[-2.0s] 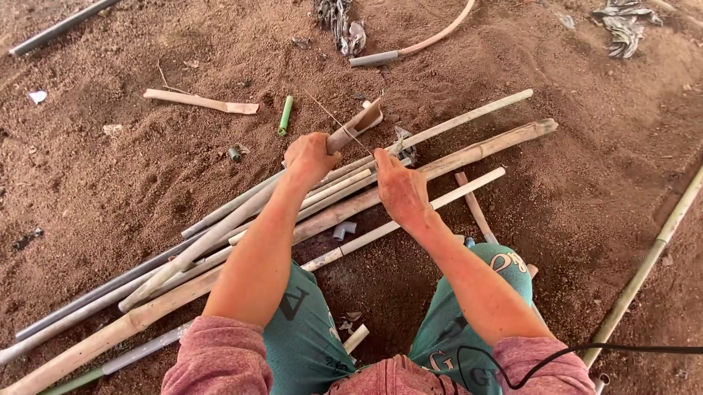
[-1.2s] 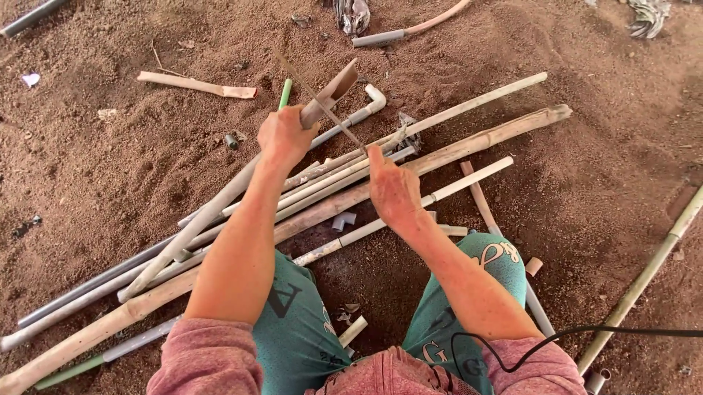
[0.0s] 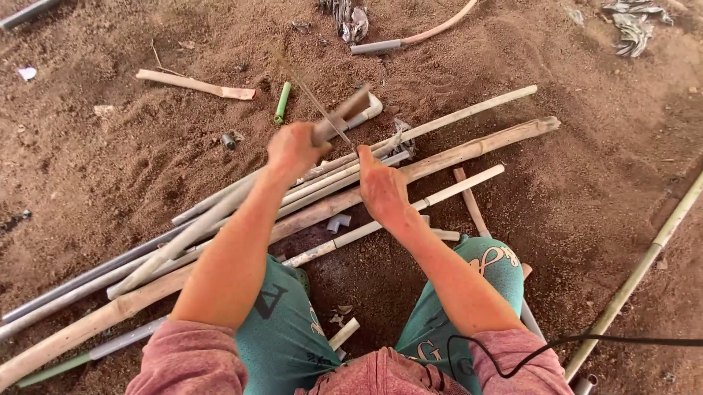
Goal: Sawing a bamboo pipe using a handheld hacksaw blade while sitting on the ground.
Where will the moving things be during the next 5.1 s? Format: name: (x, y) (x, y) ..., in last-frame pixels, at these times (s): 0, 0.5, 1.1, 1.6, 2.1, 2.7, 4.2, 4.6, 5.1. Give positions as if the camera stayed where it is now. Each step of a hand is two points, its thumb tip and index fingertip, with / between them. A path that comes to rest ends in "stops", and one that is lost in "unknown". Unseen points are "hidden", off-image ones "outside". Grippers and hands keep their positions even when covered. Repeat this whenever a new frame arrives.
left hand: (320, 144)/(313, 140) (322, 148)/(312, 145) (314, 145)/(308, 144) (320, 149)/(309, 151) (309, 135)/(300, 137) (303, 129)/(294, 131) (307, 135)/(299, 135) (308, 134)/(300, 129) (328, 152)/(320, 148)
right hand: (368, 163)/(361, 153) (368, 166)/(361, 157) (369, 171)/(361, 164) (366, 167)/(357, 158) (368, 167)/(362, 164) (356, 157)/(359, 161) (362, 164)/(358, 179) stops

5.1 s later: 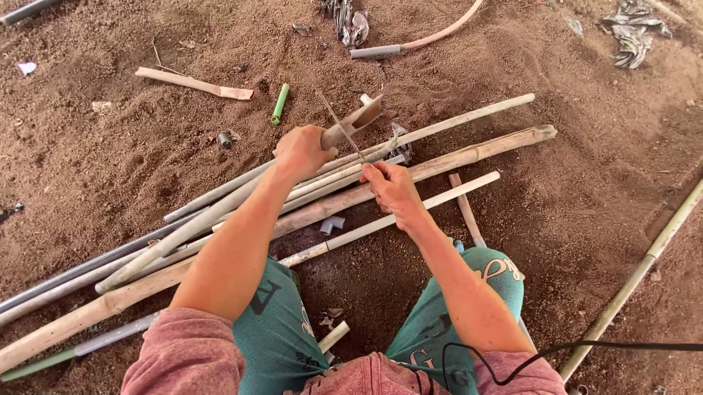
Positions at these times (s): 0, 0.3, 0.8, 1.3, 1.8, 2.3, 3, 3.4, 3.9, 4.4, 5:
left hand: (331, 154)/(324, 149) (332, 153)/(326, 147) (339, 146)/(335, 143) (345, 154)/(331, 153) (343, 157)/(337, 155) (336, 148)/(327, 147) (332, 137)/(325, 136) (322, 133)/(317, 131) (344, 148)/(334, 146) (325, 129)/(319, 129) (337, 142)/(329, 141)
right hand: (368, 167)/(362, 183) (368, 167)/(363, 182) (386, 174)/(379, 189) (380, 176)/(378, 188) (378, 168)/(374, 184) (379, 174)/(373, 189) (375, 169)/(371, 186) (376, 171)/(371, 186) (378, 165)/(373, 180) stops

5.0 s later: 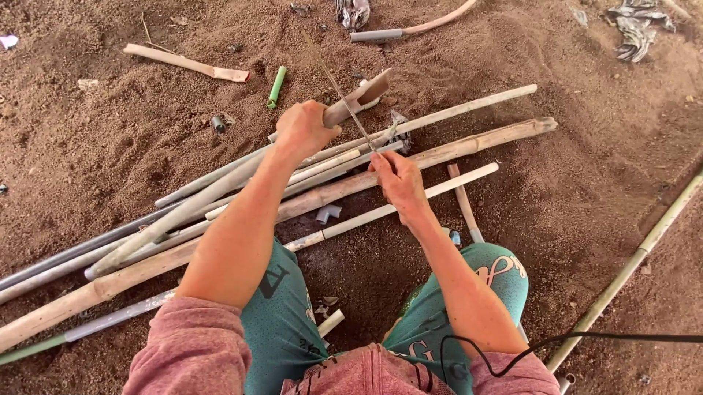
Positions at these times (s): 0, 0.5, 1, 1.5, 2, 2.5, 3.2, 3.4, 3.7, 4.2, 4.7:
left hand: (335, 131)/(327, 129) (315, 118)/(307, 116) (325, 130)/(316, 125) (328, 130)/(321, 127) (325, 127)/(317, 125) (330, 131)/(322, 130) (320, 130)/(309, 127) (326, 145)/(312, 139) (317, 132)/(296, 135) (287, 111)/(281, 106) (300, 119)/(287, 120)
right hand: (375, 156)/(371, 173) (376, 163)/(373, 179) (373, 160)/(369, 176) (375, 158)/(371, 175) (376, 162)/(371, 178) (374, 159)/(371, 176) (371, 161)/(367, 176) (367, 159)/(366, 175) (367, 160)/(362, 169) (372, 169)/(362, 177) (364, 165)/(352, 167)

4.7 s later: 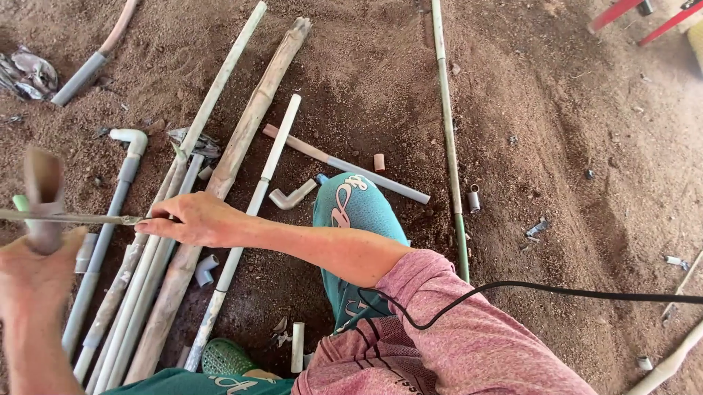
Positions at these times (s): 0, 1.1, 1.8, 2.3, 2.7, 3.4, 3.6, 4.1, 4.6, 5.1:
left hand: (74, 233)/(64, 244) (124, 234)/(109, 242) (94, 217)/(91, 219) (134, 222)/(125, 221) (134, 218)/(126, 222) (133, 225)/(122, 226) (94, 224)/(87, 226) (118, 225)/(109, 228) (96, 226)/(90, 229) (85, 231)/(77, 234)
right hand: (143, 234)/(153, 235) (166, 222)/(187, 233) (177, 216)/(190, 230) (176, 212)/(190, 226) (179, 213)/(197, 226) (167, 219)/(185, 234) (169, 222)/(189, 235) (159, 221)/(182, 233) (162, 219)/(184, 231) (171, 218)/(185, 231)

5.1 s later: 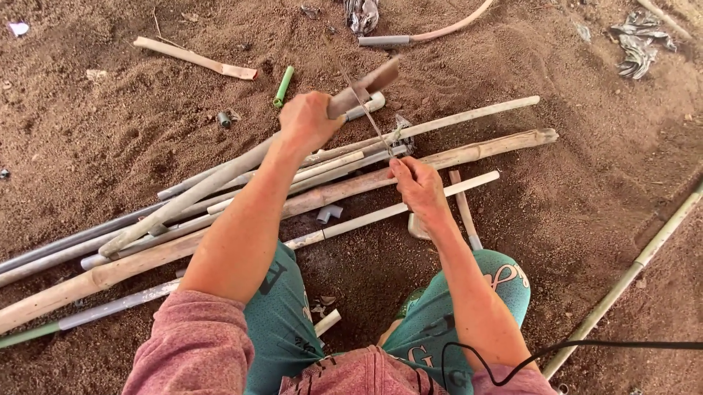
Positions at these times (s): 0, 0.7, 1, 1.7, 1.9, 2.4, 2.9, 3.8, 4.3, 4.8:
left hand: (334, 121)/(329, 119) (336, 120)/(328, 117) (335, 122)/(326, 120) (329, 131)/(320, 126) (319, 124)/(315, 118) (330, 133)/(324, 128) (319, 122)/(314, 119) (335, 134)/(329, 131) (332, 131)/(326, 126) (327, 126)/(321, 124)
right hand: (394, 164)/(388, 178) (393, 162)/(388, 179) (393, 160)/(386, 177) (382, 160)/(376, 177) (378, 164)/(374, 181) (377, 160)/(372, 178) (381, 162)/(376, 179) stops

